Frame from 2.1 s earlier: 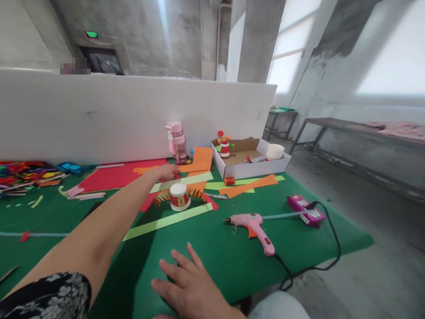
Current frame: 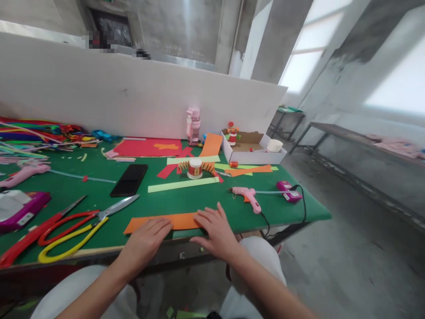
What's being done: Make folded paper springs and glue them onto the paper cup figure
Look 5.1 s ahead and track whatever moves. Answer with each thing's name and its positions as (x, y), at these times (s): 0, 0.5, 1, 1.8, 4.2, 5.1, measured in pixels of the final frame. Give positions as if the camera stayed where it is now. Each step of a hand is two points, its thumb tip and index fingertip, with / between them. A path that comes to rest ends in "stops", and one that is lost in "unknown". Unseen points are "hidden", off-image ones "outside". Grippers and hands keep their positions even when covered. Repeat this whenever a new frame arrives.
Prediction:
narrow orange paper offcut: (167, 222) (181, 167) hidden hidden (190, 144) (190, 144)
large orange paper sheet: (212, 147) (212, 147) (212, 147) (212, 148) (178, 222) (187, 224)
left hand: (160, 230)/(172, 226) (172, 146)/(172, 146) unknown
right hand: (190, 239)/(193, 218) (186, 229)/(183, 217) (188, 231)/(187, 222) (190, 227)/(188, 227) (170, 268)/(174, 231) (210, 235)/(204, 225)

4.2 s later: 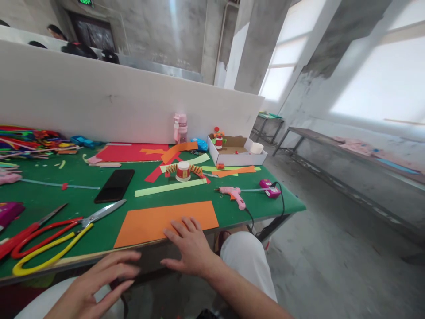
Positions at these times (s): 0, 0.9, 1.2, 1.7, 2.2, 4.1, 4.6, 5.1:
large orange paper sheet: (167, 222) (175, 224) (173, 218) stops
right hand: (160, 266)/(164, 231) (199, 232)/(193, 223) (211, 216)/(206, 217) (212, 210)/(214, 213) (211, 205)/(220, 209) (212, 208)/(215, 206) stops

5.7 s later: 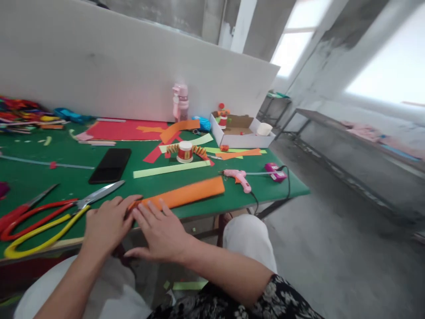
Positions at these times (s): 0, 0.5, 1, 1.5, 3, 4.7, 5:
large orange paper sheet: (181, 196) (179, 201) (181, 200) (174, 203) (186, 210) (172, 238) (170, 221)
left hand: (133, 206)/(139, 198) (136, 203)/(138, 198) (138, 203)/(138, 198) (131, 211)/(135, 199) (147, 221)/(141, 216) (122, 249)/(119, 247) (121, 224)/(119, 222)
right hand: (121, 256)/(134, 210) (172, 236)/(175, 202) (212, 199)/(213, 185) (199, 206)/(199, 182) (192, 237)/(188, 230) (215, 216)/(217, 219) (216, 201)/(222, 209)

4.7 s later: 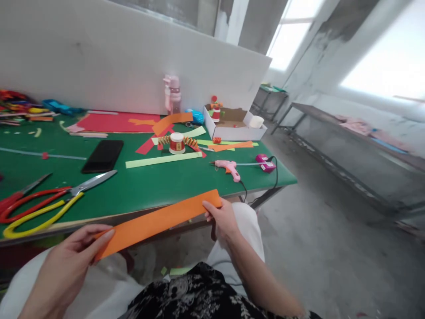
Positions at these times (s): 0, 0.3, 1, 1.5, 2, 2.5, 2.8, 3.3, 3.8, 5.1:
large orange paper sheet: (161, 220) (160, 205) (163, 186) (164, 186) (169, 184) (168, 186) (167, 188) (165, 199) (169, 194) (170, 194)
left hand: (114, 229)/(111, 229) (112, 207)/(110, 206) (154, 209)/(157, 192) (155, 210)/(156, 191) (178, 206)/(171, 187) (123, 208)/(123, 194) (153, 214)/(153, 194) (133, 214)/(145, 206) (123, 203)/(129, 205) (129, 197)/(120, 206)
right hand: (203, 200)/(205, 204) (205, 187)/(211, 195) (148, 216)/(160, 189) (198, 199)/(200, 184) (175, 201)/(178, 182) (173, 203)/(178, 183) (166, 219)/(171, 189) (185, 200)/(180, 199) (203, 188)/(202, 193) (205, 186)/(212, 190)

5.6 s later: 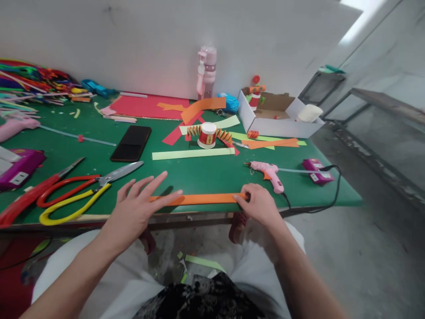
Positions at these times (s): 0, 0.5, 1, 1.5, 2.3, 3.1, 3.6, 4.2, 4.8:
large orange paper sheet: (197, 199) (200, 199) (201, 199) (201, 197) (198, 200) (198, 197) (196, 197) (193, 197) (188, 200)
left hand: (150, 202)/(176, 191) (147, 208)/(184, 197) (146, 210)/(182, 198) (158, 209)/(180, 199) (151, 209)/(183, 199) (208, 223)/(201, 194) (167, 223)/(156, 194) (185, 221)/(180, 194) (142, 222)/(152, 217)
right hand: (237, 195)/(246, 201) (236, 195)/(246, 201) (238, 191)/(246, 201) (156, 247)/(171, 203) (208, 225)/(215, 194) (193, 229)/(186, 203) (188, 226)/(187, 200) (186, 229)/(189, 196) (211, 229)/(208, 226)

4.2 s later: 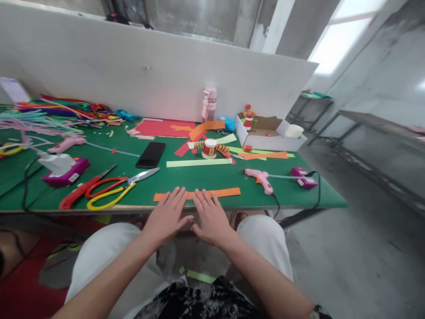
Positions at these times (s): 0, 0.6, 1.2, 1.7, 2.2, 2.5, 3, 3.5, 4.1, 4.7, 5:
large orange paper sheet: (197, 195) (193, 195) (200, 187) (192, 204) (193, 213) (180, 205) (163, 194) (148, 195) (150, 208) (164, 209) (170, 213)
light green paper strip: (200, 162) (200, 162) (200, 162) (200, 162) (200, 162) (200, 162) (200, 162) (200, 162) (200, 164) (212, 198) (215, 186)
left hand: (190, 214)/(186, 193) (159, 209)/(166, 208) (198, 161)/(199, 161) (198, 160)/(202, 169) (191, 167)/(189, 173) (175, 154)/(171, 159) (155, 147)/(151, 151) (133, 146)/(131, 147) (159, 153)/(157, 157) (186, 170)/(180, 172) (194, 174)/(190, 176)
right hand: (192, 219)/(194, 194) (211, 211)/(209, 214) (194, 172)/(187, 183) (188, 180)/(184, 186) (187, 175)/(184, 185) (172, 189)/(171, 200) (166, 221)/(170, 232) (180, 197)/(183, 205) (187, 166)/(188, 161) (188, 178)/(192, 179) (197, 176)/(198, 181)

